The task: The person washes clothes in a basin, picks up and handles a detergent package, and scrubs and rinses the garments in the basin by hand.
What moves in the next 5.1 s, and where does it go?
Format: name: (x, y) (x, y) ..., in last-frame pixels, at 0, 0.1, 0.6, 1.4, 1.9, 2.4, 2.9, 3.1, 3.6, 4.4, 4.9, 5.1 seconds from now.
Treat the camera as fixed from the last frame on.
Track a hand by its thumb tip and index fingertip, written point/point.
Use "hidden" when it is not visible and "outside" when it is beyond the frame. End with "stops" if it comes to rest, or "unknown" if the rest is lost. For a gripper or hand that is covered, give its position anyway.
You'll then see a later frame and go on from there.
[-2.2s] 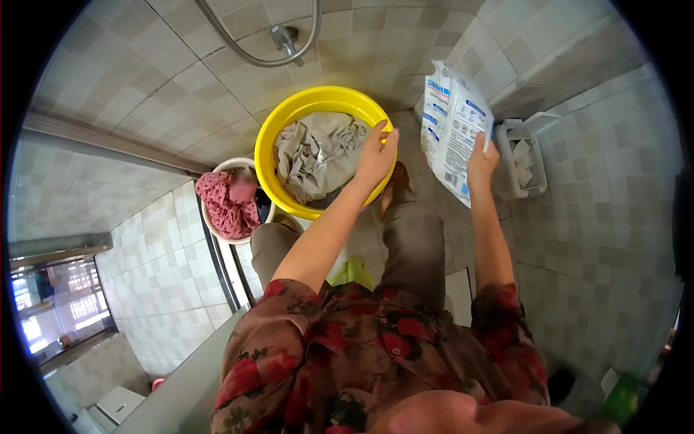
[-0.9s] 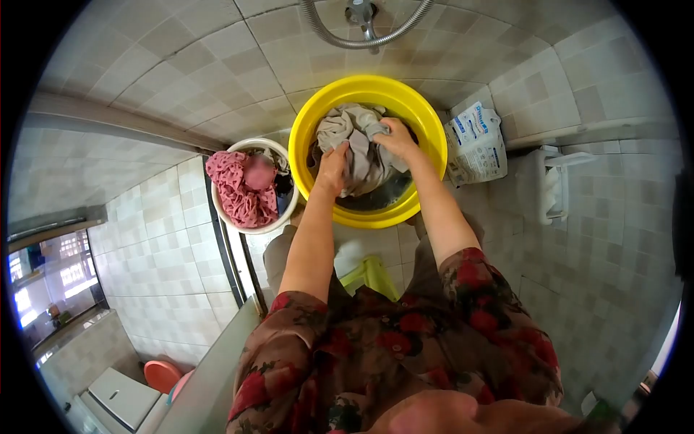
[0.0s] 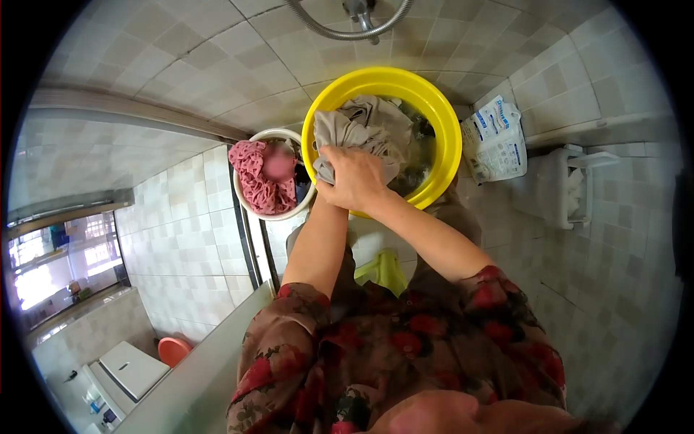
light grey garment: (361, 137) (375, 135) (361, 145) (358, 142) (353, 148) (333, 130) (345, 139) (332, 132) (335, 130) (376, 131) (324, 131) (318, 132)
left hand: (327, 136)/(352, 124) (335, 130)/(358, 120) (300, 128)/(330, 117) (355, 125)/(366, 123) (351, 119)/(369, 117) (310, 118)/(350, 101) (348, 125)/(363, 121) (331, 126)/(350, 113) (352, 135)/(357, 117) (377, 161)/(361, 135) (305, 112)/(332, 98) (312, 115)/(331, 102)
right hand: (326, 168)/(329, 142) (339, 143)/(348, 125) (332, 151)/(334, 136) (351, 123)/(361, 114) (360, 106)/(372, 100) (327, 181)/(332, 173) (350, 119)/(358, 122) (322, 165)/(331, 163) (330, 141)/(338, 141) (428, 77)/(434, 75) (334, 170)/(334, 155) (319, 190)/(315, 177)

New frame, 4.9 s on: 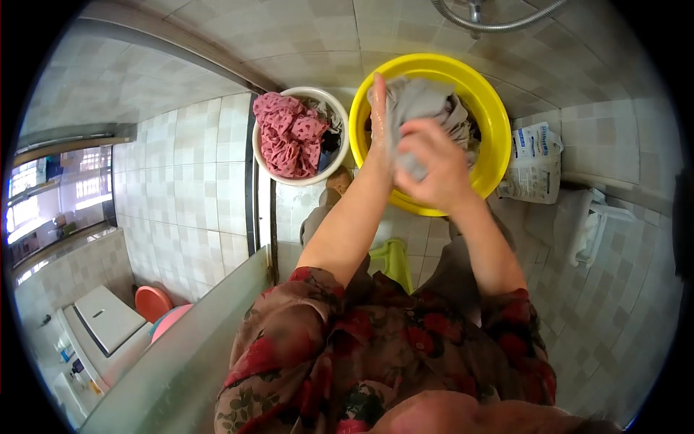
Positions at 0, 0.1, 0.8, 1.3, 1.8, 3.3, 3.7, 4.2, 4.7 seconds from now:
light grey garment: (418, 114) (410, 112) (423, 130) (431, 135) (446, 119) (412, 113) (418, 126) (413, 126) (433, 130)
left hand: (383, 82)/(417, 77) (394, 88)/(418, 81) (412, 102)/(425, 103) (423, 110)/(443, 112) (463, 129)/(454, 101) (397, 105)/(417, 97) (397, 102)/(415, 104) (398, 103)/(415, 105) (419, 99)/(431, 103)
right hand: (407, 157)/(413, 141) (380, 173)/(382, 158) (431, 96)/(444, 79) (444, 89)/(445, 88) (465, 102)/(483, 96) (389, 149)/(401, 133) (417, 115)/(430, 105) (416, 115)/(427, 104) (455, 92)/(464, 84)

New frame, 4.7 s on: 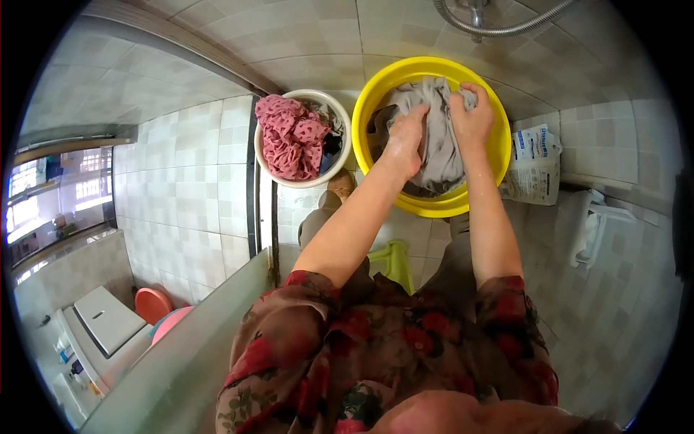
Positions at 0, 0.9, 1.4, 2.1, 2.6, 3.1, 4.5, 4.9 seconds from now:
light grey garment: (436, 132) (443, 132) (429, 133) (418, 134) (426, 146) (458, 130) (428, 129) (419, 124)
left hand: (422, 102)/(434, 106) (422, 105)/(434, 113) (428, 122)/(435, 124) (407, 87)/(418, 91) (448, 120)/(449, 109) (425, 165)/(416, 137) (416, 112)/(423, 109) (416, 109)/(426, 109)
right hand: (457, 94)/(466, 87) (478, 104)/(478, 91) (442, 112)/(448, 111) (426, 133)/(421, 117) (426, 138)/(429, 102) (528, 105)/(521, 93) (433, 104)/(444, 89) (425, 114)/(434, 97)

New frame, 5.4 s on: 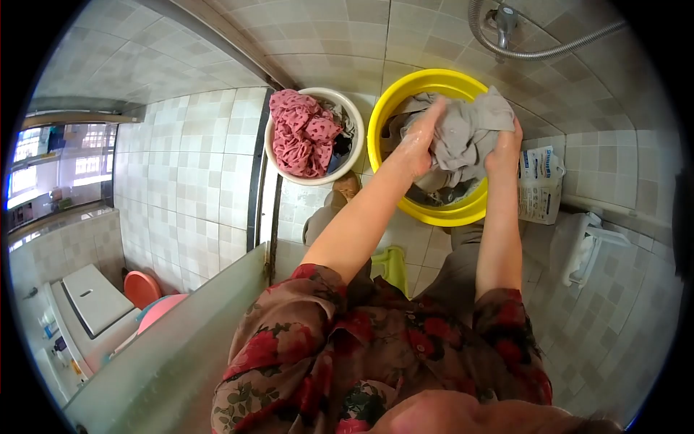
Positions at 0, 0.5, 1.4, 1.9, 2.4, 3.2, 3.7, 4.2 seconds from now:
light grey garment: (460, 139) (442, 135) (463, 139) (442, 136) (439, 144) (460, 156) (487, 150) (485, 147)
left hand: (445, 105)/(453, 110) (429, 113)/(434, 115) (457, 129)/(460, 124) (419, 114)/(436, 108) (432, 117)/(443, 118) (467, 130)/(466, 115) (466, 174)/(462, 146) (458, 158)/(449, 147)
right hand: (491, 107)/(489, 98) (441, 122)/(456, 103) (491, 118)/(490, 102) (432, 126)/(447, 115) (433, 116)/(449, 109) (469, 141)/(475, 106) (527, 138)/(532, 123) (546, 137)/(553, 127)

